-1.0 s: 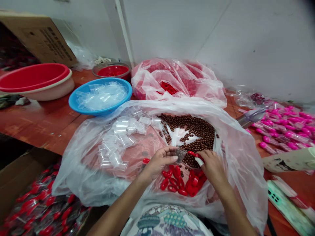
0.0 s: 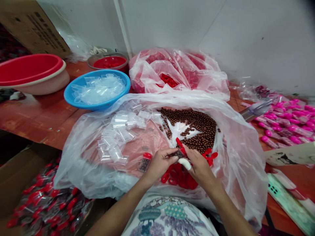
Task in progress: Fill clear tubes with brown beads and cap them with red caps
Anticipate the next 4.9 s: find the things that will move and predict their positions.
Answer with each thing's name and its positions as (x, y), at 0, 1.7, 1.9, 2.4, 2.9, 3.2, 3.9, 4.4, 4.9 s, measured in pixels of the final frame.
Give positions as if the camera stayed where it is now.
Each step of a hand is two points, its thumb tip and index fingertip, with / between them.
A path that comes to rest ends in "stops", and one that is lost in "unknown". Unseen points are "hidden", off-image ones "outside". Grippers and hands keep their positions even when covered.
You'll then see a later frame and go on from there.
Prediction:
clear plastic tube: (178, 155) (154, 161) (136, 159) stops
red cap: (181, 147) (155, 152) (136, 151) stops
clear plastic tube: hidden hidden hidden (157, 114) (171, 117) (171, 116) (194, 121) (195, 127) (176, 149)
left hand: (178, 158)/(180, 149) (153, 144)/(157, 144) (142, 128)/(145, 125) (161, 121)/(163, 121) (170, 120)/(174, 116) (171, 118)/(174, 119) (193, 126)/(197, 118) (194, 135)/(196, 123) (178, 155)/(177, 143)
right hand: (184, 160)/(182, 144) (155, 165)/(153, 149) (142, 169)/(144, 148) (199, 163)/(191, 152) (204, 171)/(198, 159) (201, 172)/(197, 160) (204, 170)/(197, 159) (209, 169)/(201, 160) (181, 169)/(178, 160)

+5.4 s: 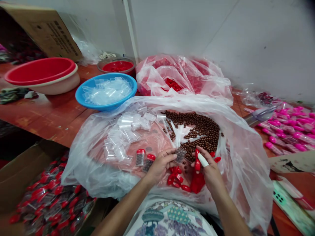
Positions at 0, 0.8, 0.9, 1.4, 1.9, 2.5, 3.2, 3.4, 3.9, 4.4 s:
clear plastic tube: (180, 155) (184, 159) (183, 158) (180, 158) (176, 164) (174, 165) (151, 165) (145, 166) stops
red cap: (198, 159) (189, 151) (188, 151) (182, 151) (178, 157) (176, 156) (153, 156) (147, 156) stops
clear plastic tube: hidden hidden hidden hidden hidden hidden hidden hidden (163, 116) (184, 129)
left hand: (178, 156)/(181, 150) (184, 160)/(186, 153) (183, 158)/(186, 152) (180, 158)/(182, 151) (176, 150)/(181, 148) (172, 148)/(182, 151) (151, 138)/(156, 136) (145, 128)/(151, 124) (165, 122)/(164, 118) (187, 133)/(188, 131)
right hand: (198, 155)/(198, 146) (192, 150)/(199, 148) (190, 153)/(195, 150) (184, 167)/(185, 151) (176, 172)/(181, 153) (175, 174)/(180, 151) (152, 174)/(154, 154) (153, 173)/(151, 154) (206, 173)/(197, 161) (213, 173)/(204, 160)

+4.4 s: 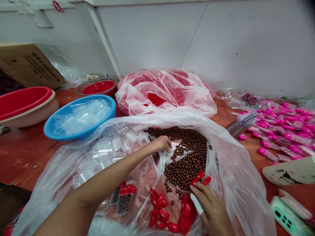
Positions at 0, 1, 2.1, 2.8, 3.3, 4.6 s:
clear plastic tube: (169, 148) (188, 148) (168, 170) (174, 177) (174, 180) (173, 188)
left hand: (172, 153)/(173, 150) (190, 150)/(190, 145) (165, 177)/(171, 166) (172, 183)/(176, 170) (172, 186)/(176, 172) (169, 194)/(173, 179)
right hand: (203, 204)/(191, 188) (207, 203)/(194, 182) (189, 169)/(179, 162) (184, 176)/(176, 163) (180, 175)/(177, 166) (180, 183)/(176, 177)

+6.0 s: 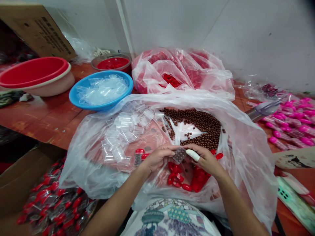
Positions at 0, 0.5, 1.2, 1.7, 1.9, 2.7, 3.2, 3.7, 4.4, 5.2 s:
clear plastic tube: (179, 155) (172, 149) (167, 156) (178, 157) (179, 159) (178, 160) (179, 168) (175, 168) (175, 171) (158, 160)
red cap: hidden hidden (186, 155) (193, 154) (191, 153) (183, 155) (182, 160) (179, 159) (177, 162) (157, 152)
left hand: (177, 156)/(184, 149) (172, 151)/(175, 142) (168, 156)/(169, 149) (178, 161)/(180, 153) (179, 162)/(182, 153) (183, 163)/(185, 154) (181, 154)/(184, 150) (174, 153)/(180, 148) (174, 155)/(179, 149) (143, 131)/(146, 125)
right hand: (188, 154)/(182, 149) (190, 157)/(187, 156) (190, 149)/(185, 145) (197, 151)/(193, 146) (194, 156)/(191, 148) (189, 163)/(184, 151) (177, 175)/(181, 156) (190, 165)/(187, 160) (174, 176)/(177, 156) (188, 167)/(181, 156)

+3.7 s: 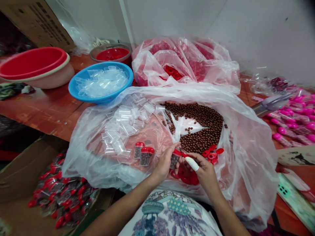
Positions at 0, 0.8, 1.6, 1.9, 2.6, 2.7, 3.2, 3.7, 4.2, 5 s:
clear plastic tube: (174, 161) (174, 164) (157, 153) stops
red cap: (178, 153) (176, 155) (157, 145) stops
clear plastic tube: hidden hidden hidden (176, 121) (182, 139) (186, 141) (196, 148) (199, 148) (177, 146) (184, 160)
left hand: (173, 146)/(179, 142) (173, 148)/(178, 143) (143, 125)/(145, 119) (180, 122)/(180, 119) (187, 135)/(177, 136) (191, 137)/(181, 139) (196, 145)/(194, 147) (199, 145)/(196, 147) (175, 147)/(178, 142) (185, 164)/(185, 158)
right hand: (188, 159)/(186, 154) (172, 169)/(175, 150) (187, 160)/(180, 150) (199, 163)/(191, 152) (206, 173)/(194, 160) (206, 173)/(195, 160) (208, 175)/(198, 162) (206, 174)/(197, 163) (181, 171)/(179, 164) (191, 159)/(189, 152)

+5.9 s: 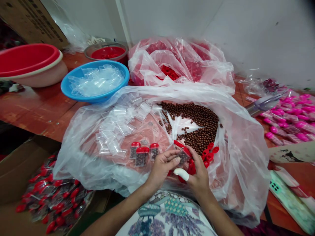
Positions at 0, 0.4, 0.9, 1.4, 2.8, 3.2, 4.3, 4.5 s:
clear plastic tube: (183, 157) (174, 167) (172, 168) (163, 165) hidden hidden (148, 155) (148, 155)
red cap: (183, 147) (176, 155) (175, 159) (165, 156) hidden hidden (149, 148) (149, 148)
clear plastic tube: hidden hidden hidden hidden (184, 142) (186, 144) (193, 147) (187, 149)
left hand: (181, 160)/(181, 152) (172, 148)/(182, 151) (173, 150)/(179, 155) (161, 148)/(167, 144) (183, 145)/(183, 146) (187, 148)/(186, 147) (195, 154)/(196, 142) (189, 156)/(191, 144)
right hand: (181, 166)/(189, 147) (176, 171)/(179, 155) (175, 171)/(176, 151) (164, 168)/(165, 151) (199, 173)/(193, 166) (200, 172)/(193, 165) (200, 170)/(196, 161) (197, 162)/(195, 150)

